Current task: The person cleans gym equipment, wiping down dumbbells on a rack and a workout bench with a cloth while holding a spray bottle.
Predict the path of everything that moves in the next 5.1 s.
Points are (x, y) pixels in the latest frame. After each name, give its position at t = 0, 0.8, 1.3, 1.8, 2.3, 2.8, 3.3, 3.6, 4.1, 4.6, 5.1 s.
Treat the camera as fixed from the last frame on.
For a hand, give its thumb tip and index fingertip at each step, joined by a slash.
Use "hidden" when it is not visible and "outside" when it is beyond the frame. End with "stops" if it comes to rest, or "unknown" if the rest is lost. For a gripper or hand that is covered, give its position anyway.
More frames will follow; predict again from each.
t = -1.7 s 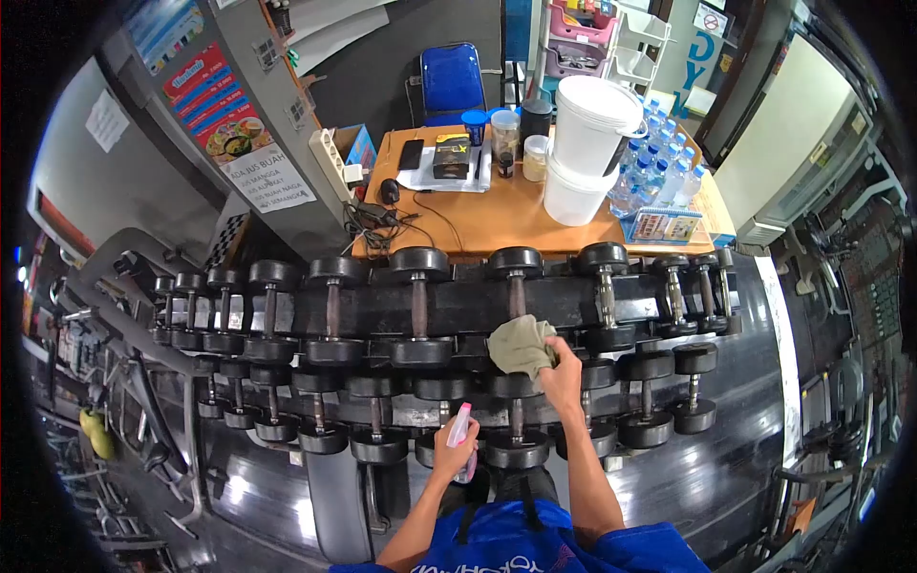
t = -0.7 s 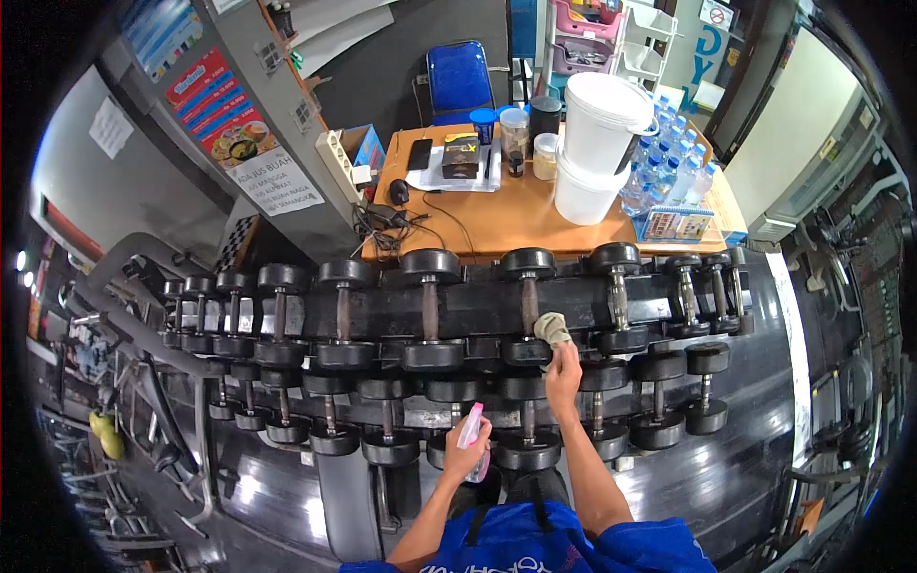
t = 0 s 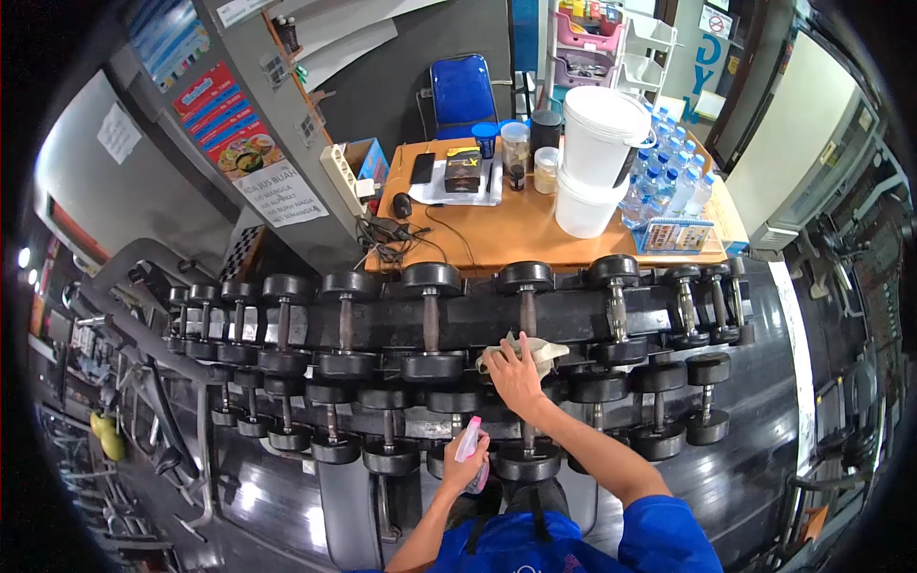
olive-beige cleaning cloth: (527, 354) (529, 361) (571, 414) (537, 399) (529, 397) (499, 373) (547, 394) (571, 439) (584, 474) (540, 393) (505, 392)
pink and white spray bottle: (471, 448) (465, 456) (493, 431) (505, 423) (476, 469) (471, 485) (450, 488) (465, 470) (501, 442) (504, 451) (504, 461)
left hand: (486, 438)/(485, 437) (483, 448)/(481, 445) (502, 428)/(500, 427) (512, 426)/(508, 420) (488, 468)/(488, 463) (483, 485)/(484, 479) (461, 487)/(462, 481) (474, 471)/(475, 465) (508, 441)/(505, 439) (515, 450)/(513, 446) (515, 457)/(513, 453)
right hand: (495, 373)/(487, 353) (544, 379)/(534, 372) (586, 410)/(586, 409) (552, 393)/(543, 388) (553, 395)/(541, 388) (525, 371)/(516, 361) (573, 389)/(563, 382) (589, 441)/(580, 433) (603, 476)/(595, 466) (539, 415)/(535, 399) (493, 412)/(488, 405)

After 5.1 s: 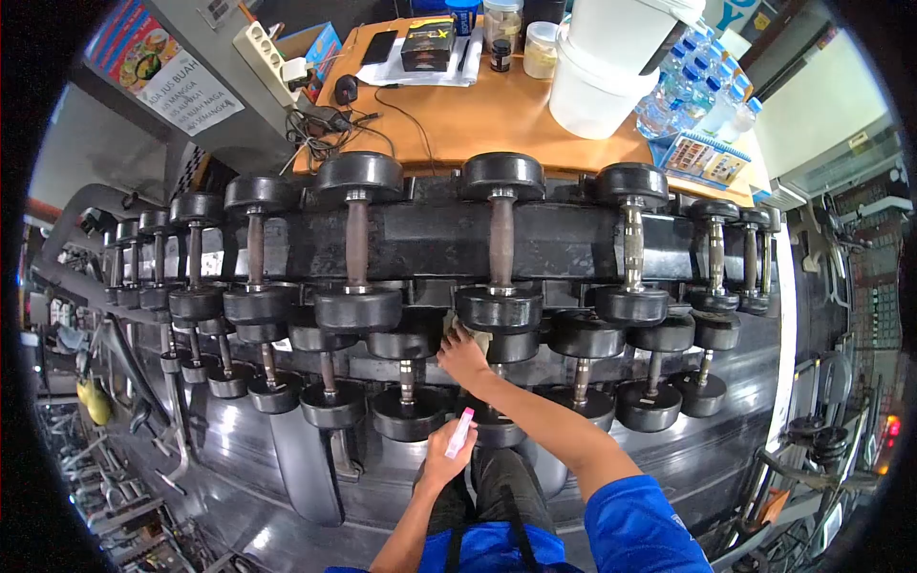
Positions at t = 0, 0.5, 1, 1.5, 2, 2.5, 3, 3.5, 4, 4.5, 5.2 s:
olive-beige cleaning cloth: (467, 334) (543, 343) (468, 341) (549, 338) (545, 341) (459, 323) (454, 326) (448, 328) (539, 353) (511, 369) (451, 382)
pink and white spray bottle: (460, 435) (462, 438) (469, 444) (452, 448) (449, 451) (450, 453) (431, 452) (452, 455) (457, 465) (417, 487) (392, 495)
left hand: (474, 431)/(471, 426) (478, 435)/(476, 429) (484, 438)/(483, 433) (465, 442)/(464, 437) (463, 444)/(461, 439) (463, 446)/(462, 443) (444, 448)/(442, 442) (463, 449)/(463, 446) (470, 459)/(468, 454) (427, 485)/(426, 481) (404, 493)/(405, 489)
right hand: (449, 360)/(444, 350) (543, 351)/(544, 343) (487, 352)/(470, 338) (527, 318)/(531, 308) (529, 307)/(531, 306) (494, 323)/(491, 319) (531, 319)/(527, 308) (484, 331)/(467, 330) (542, 375)/(540, 363) (523, 344)/(520, 337) (470, 376)/(462, 372)

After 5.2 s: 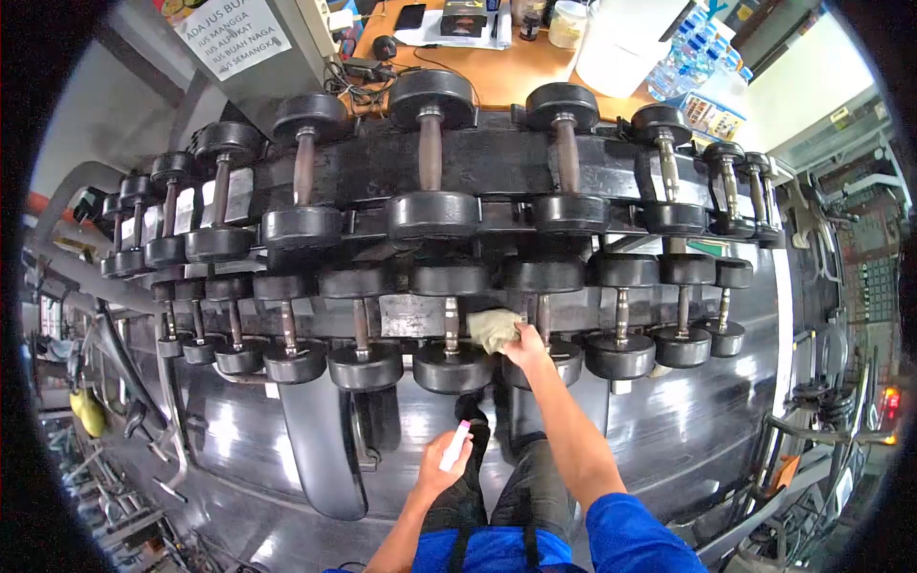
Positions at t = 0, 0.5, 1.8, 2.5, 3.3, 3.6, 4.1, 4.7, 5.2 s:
olive-beige cleaning cloth: (494, 329) (538, 308) (535, 319) (523, 333) (579, 336) (538, 332) (563, 341) (616, 378) (541, 363)
pink and white spray bottle: (454, 448) (449, 431) (510, 388) (515, 418) (515, 420) (523, 423) (524, 430) (530, 416) (504, 431)
left hand: (469, 443)/(468, 438) (467, 429)/(465, 425) (524, 391)/(521, 384) (525, 428)/(515, 411) (527, 426)/(527, 404) (538, 431)/(529, 413) (534, 431)/(534, 425) (538, 418)/(538, 414) (518, 429)/(517, 428)
right hand: (515, 321)/(506, 317) (567, 303)/(556, 294) (538, 343)/(526, 327) (512, 352)/(499, 348) (562, 349)/(552, 345) (518, 334)/(514, 329) (575, 347)/(567, 337) (632, 386)/(630, 374) (545, 404)/(528, 392)

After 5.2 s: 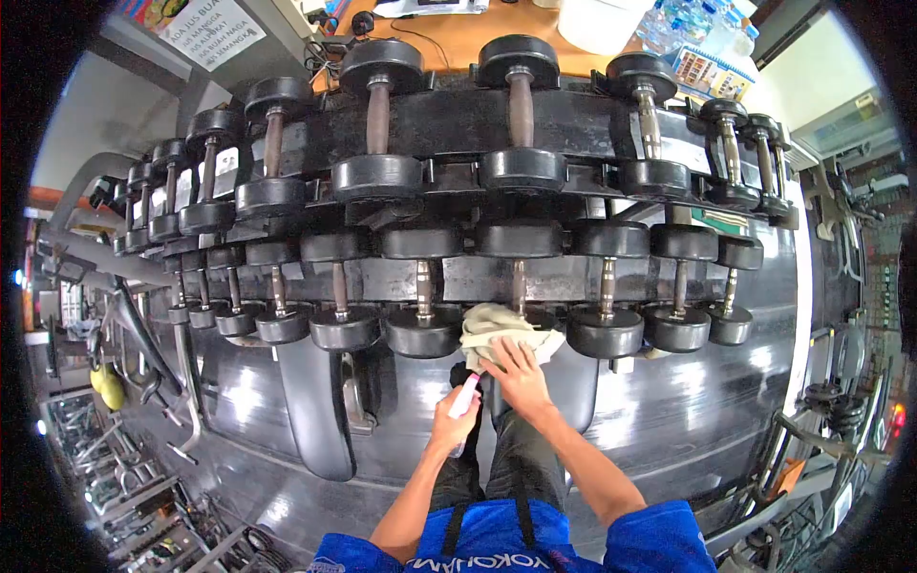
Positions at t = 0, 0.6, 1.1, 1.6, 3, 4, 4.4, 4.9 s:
olive-beige cleaning cloth: (504, 332) (560, 332) (497, 324) (487, 321) (506, 331) (496, 329) (489, 325) (542, 385)
pink and white spray bottle: (463, 400) (444, 423) (454, 421) (446, 427) (472, 414) (465, 431) (423, 433) (457, 433)
left hand: (476, 399)/(476, 399) (457, 423)/(458, 417) (466, 425)/(468, 417) (459, 430)/(461, 420) (487, 414)/(491, 402) (478, 431)/(481, 421) (437, 431)/(440, 424) (469, 432)/(469, 427)
right hand: (507, 376)/(488, 361) (560, 353)/(570, 331) (490, 367)/(478, 354) (474, 361)/(469, 351) (507, 367)/(491, 351) (477, 364)/(470, 351) (468, 364)/(469, 352) (548, 402)/(556, 387)

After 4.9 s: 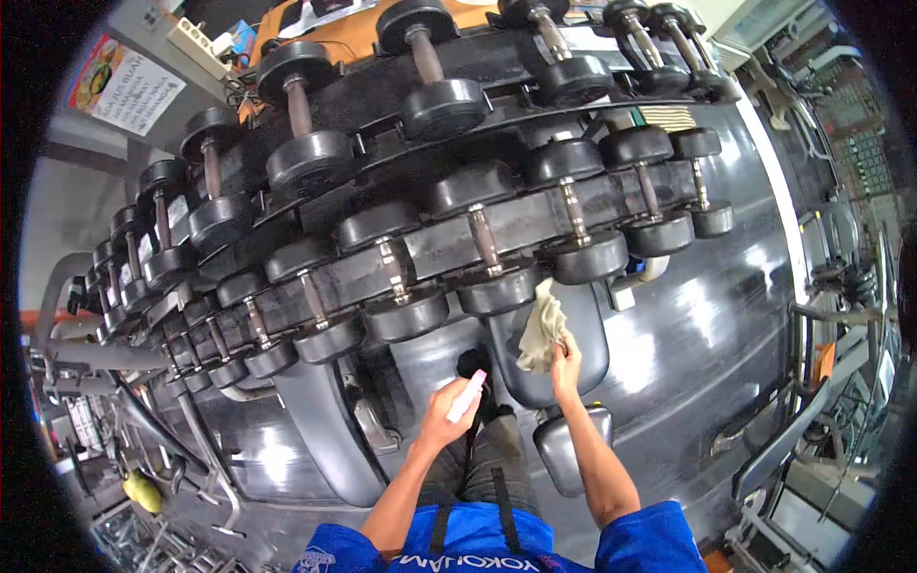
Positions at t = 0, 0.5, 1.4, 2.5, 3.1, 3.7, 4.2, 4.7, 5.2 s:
olive-beige cleaning cloth: (542, 329) (565, 389) (515, 326) (522, 312) (466, 317) (549, 326) (614, 405) (614, 416) (616, 408)
pink and white spray bottle: (466, 398) (489, 404) (492, 404) (466, 442) (466, 444) (468, 424) (520, 430) (515, 445) (527, 467)
left hand: (478, 394)/(477, 389) (497, 396)/(489, 393) (495, 401)/(494, 391) (468, 441)/(474, 424) (467, 440)/(475, 423) (481, 422)/(478, 415) (530, 429)/(527, 427) (524, 441)/(523, 438) (532, 465)/(532, 460)
right hand: (554, 344)/(557, 326) (578, 392)/(583, 379) (524, 325)/(524, 311) (534, 303)/(545, 291) (488, 306)/(480, 297) (572, 335)/(564, 317) (632, 414)/(626, 399) (631, 424)/(627, 409) (632, 418)/(631, 401)

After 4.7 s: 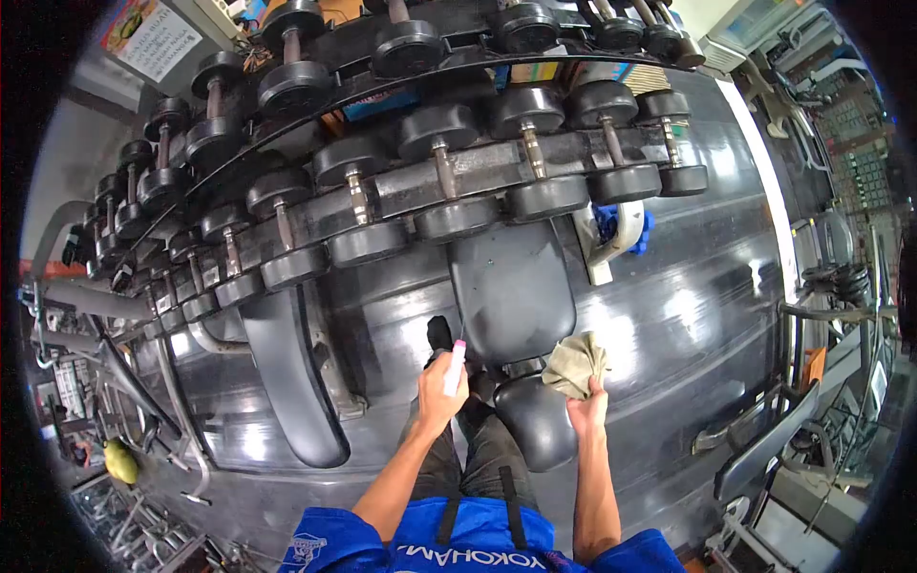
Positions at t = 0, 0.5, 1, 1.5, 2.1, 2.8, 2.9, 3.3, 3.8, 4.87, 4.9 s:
olive-beige cleaning cloth: (575, 365) (577, 358) (588, 346) (532, 235) (528, 232) (557, 233) (528, 232) (496, 245) (455, 267) (553, 256) (551, 256)
pink and white spray bottle: (454, 370) (468, 400) (480, 426) (444, 406) (448, 403) (445, 401) (445, 396) (451, 391) (459, 408) (478, 438) (478, 439)
left hand: (464, 366)/(463, 363) (474, 398)/(474, 392) (487, 427)/(488, 418) (452, 400)/(453, 394) (458, 397)/(459, 388) (453, 400)/(456, 387) (454, 391)/(455, 384) (460, 385)/(461, 377) (467, 405)/(468, 391) (486, 436)/(489, 421) (486, 437)/(489, 422)
right hand: (593, 375)/(590, 360) (594, 369)/(595, 353) (609, 347)/(601, 335) (508, 245)/(509, 229) (518, 248)/(507, 232) (537, 240)/(536, 225) (513, 245)/(505, 229) (515, 257)/(497, 247) (467, 288)/(450, 283) (559, 289)/(549, 272) (558, 290)/(549, 272)

